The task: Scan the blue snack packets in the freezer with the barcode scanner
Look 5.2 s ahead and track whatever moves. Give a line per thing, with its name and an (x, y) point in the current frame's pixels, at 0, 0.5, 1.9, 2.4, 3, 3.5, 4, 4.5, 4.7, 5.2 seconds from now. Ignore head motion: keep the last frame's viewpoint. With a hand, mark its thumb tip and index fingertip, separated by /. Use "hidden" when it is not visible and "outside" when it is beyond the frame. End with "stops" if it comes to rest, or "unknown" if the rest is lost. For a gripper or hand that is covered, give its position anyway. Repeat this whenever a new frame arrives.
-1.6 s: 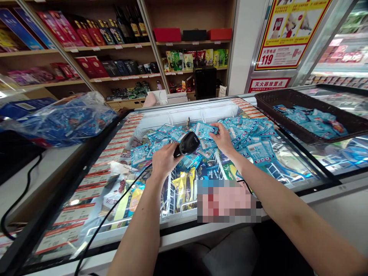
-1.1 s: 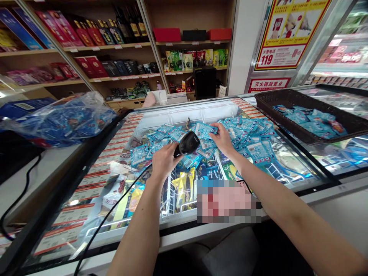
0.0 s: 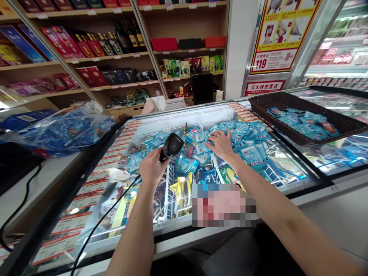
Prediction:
black barcode scanner: (171, 146) (153, 148) (175, 155) (178, 156) (179, 156) (169, 152) (162, 150) (155, 148) (153, 147) (147, 146)
blue snack packet: hidden (187, 143) (196, 144) (197, 142) (197, 143) (203, 140) (206, 140) (206, 140) hidden hidden
left hand: (169, 156)/(165, 149) (152, 159)/(145, 154) (169, 165)/(168, 156) (171, 166)/(170, 156) (172, 166)/(171, 157) (165, 162)/(163, 154) (159, 160)/(155, 154) (155, 158)/(149, 153) (152, 158)/(147, 152) (147, 157)/(142, 152)
right hand: (206, 143)/(207, 141) (196, 149)/(191, 148) (206, 144)/(205, 138) (206, 144)/(206, 138) (206, 144)/(206, 138) (210, 141)/(209, 133) (214, 141)/(211, 136) (208, 144)/(208, 141) (199, 148)/(196, 143) (185, 149)/(177, 143)

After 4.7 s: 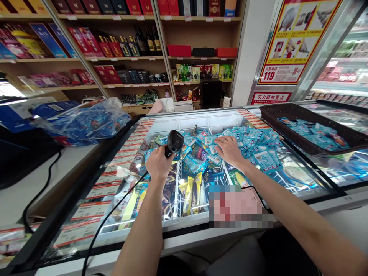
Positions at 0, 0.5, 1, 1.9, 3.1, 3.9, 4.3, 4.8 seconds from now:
black barcode scanner: (174, 143) (169, 141) (171, 143) (177, 143) (207, 150) (206, 152) (206, 151) (175, 144)
blue snack packet: hidden hidden (195, 142) (212, 131) (215, 140) (216, 139) (217, 140) (219, 140)
left hand: (173, 152)/(167, 147) (169, 151)/(163, 146) (170, 152)/(165, 147) (174, 153)/(170, 148) (202, 159)/(199, 151) (200, 161)/(200, 152) (200, 161)/(199, 152) (175, 154)/(167, 148)
right hand: (217, 147)/(213, 142) (200, 148)/(193, 141) (195, 143)/(194, 139) (210, 136)/(214, 138) (231, 139)/(229, 135) (232, 140)/(229, 135) (233, 140)/(232, 133) (230, 142)/(232, 136)

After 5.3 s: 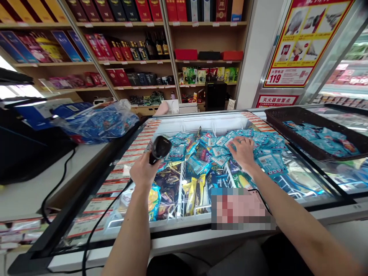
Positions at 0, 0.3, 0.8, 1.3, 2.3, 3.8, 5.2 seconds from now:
black barcode scanner: (160, 149) (151, 149) (142, 149) (142, 149) (142, 150) (187, 147) (207, 149)
blue snack packet: hidden hidden hidden hidden (169, 160) (223, 137) (225, 137)
left hand: (160, 158)/(152, 154) (152, 158)/(144, 154) (144, 159)/(136, 156) (144, 159)/(137, 157) (144, 160)/(137, 157) (183, 157)/(179, 149) (200, 158)/(198, 150)
right hand: (230, 146)/(231, 144) (204, 149)/(204, 144) (170, 145)/(174, 134) (171, 163)/(172, 152) (164, 164)/(168, 152) (230, 140)/(233, 138) (233, 141)/(236, 138)

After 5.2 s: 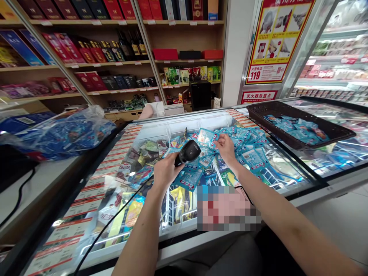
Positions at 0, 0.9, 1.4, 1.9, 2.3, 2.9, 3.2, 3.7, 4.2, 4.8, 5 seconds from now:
black barcode scanner: (188, 153) (173, 149) (168, 150) (169, 151) (170, 151) (179, 155) (181, 156) (185, 157) (186, 157) (182, 155) (178, 154)
blue snack packet: (207, 138) (218, 139) (213, 139) hidden hidden hidden hidden hidden hidden hidden hidden
blue snack packet: hidden (207, 160) (207, 160) (203, 156) (200, 152) (206, 143) (205, 144) (204, 144) (204, 145) (213, 138) (219, 136)
left hand: (182, 163)/(180, 155) (170, 159)/(165, 154) (166, 161)/(161, 155) (166, 162)/(161, 156) (167, 162)/(162, 155) (174, 165)/(171, 157) (175, 166)/(173, 158) (178, 167)/(177, 159) (179, 167)/(178, 159) (176, 165)/(174, 157) (173, 163)/(170, 155)
right hand: (214, 141)/(218, 137) (217, 142)/(216, 135) (211, 149)/(211, 143) (198, 171)/(190, 160) (203, 153)/(199, 152) (210, 147)/(211, 136) (211, 146)/(209, 139) (211, 146)/(209, 139) (211, 147)/(209, 140) (219, 141)/(218, 132) (225, 138)/(223, 130)

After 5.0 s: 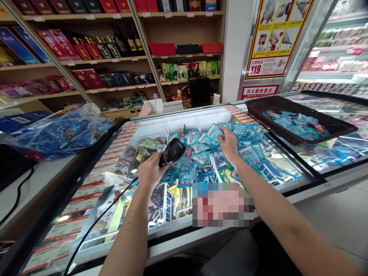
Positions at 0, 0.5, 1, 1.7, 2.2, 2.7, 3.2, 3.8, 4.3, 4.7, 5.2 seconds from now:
black barcode scanner: (173, 152) (169, 147) (166, 154) (167, 155) (168, 155) (167, 154) (173, 157) (176, 158) (177, 158) (174, 156) (169, 154)
blue snack packet: (185, 164) (185, 164) (185, 164) (185, 164) (186, 166) (189, 152) (196, 143) (196, 144) (195, 145) (200, 143) (209, 145)
left hand: (168, 161)/(165, 153) (165, 159)/(161, 150) (162, 165)/(158, 157) (163, 166)/(159, 157) (163, 166)/(159, 157) (163, 165)/(158, 156) (169, 167)/(165, 159) (169, 169)/(168, 159) (170, 170)/(170, 160) (169, 167)/(166, 159) (166, 165)/(160, 157)
right hand: (221, 135)/(219, 127) (210, 142)/(214, 135) (192, 167)/(190, 158) (189, 173)/(190, 158) (193, 173)/(193, 161) (198, 153)/(200, 154) (206, 142)/(208, 147) (206, 143)/(207, 146) (206, 143)/(206, 146) (209, 141)/(208, 132) (205, 146)/(208, 142)

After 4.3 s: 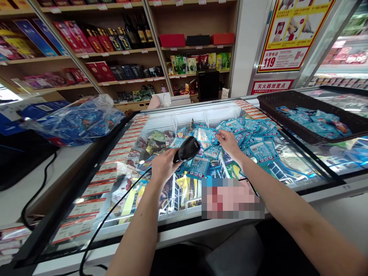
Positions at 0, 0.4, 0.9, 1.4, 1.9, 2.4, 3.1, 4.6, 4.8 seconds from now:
black barcode scanner: (187, 150) (184, 147) (179, 145) (176, 144) (176, 144) (176, 145) (182, 147) (190, 151) (191, 151)
blue snack packet: (207, 136) (212, 135) (221, 138) hidden hidden hidden hidden hidden hidden
blue snack packet: (198, 167) (198, 167) (198, 167) (198, 167) (198, 167) (199, 158) (211, 139) stops
left hand: (180, 160)/(180, 151) (180, 158)/(177, 150) (176, 156)/(171, 147) (173, 156)/(169, 147) (173, 155)/(168, 147) (173, 155)/(168, 147) (178, 157)/(173, 149) (183, 161)/(182, 152) (184, 161)/(183, 152)
right hand: (216, 136)/(216, 139) (220, 134)/(219, 124) (215, 139)/(218, 135) (208, 154)/(204, 148) (204, 167)/(202, 155) (204, 163)/(204, 151) (211, 144)/(211, 136) (218, 138)/(216, 131) (218, 138)/(216, 131)

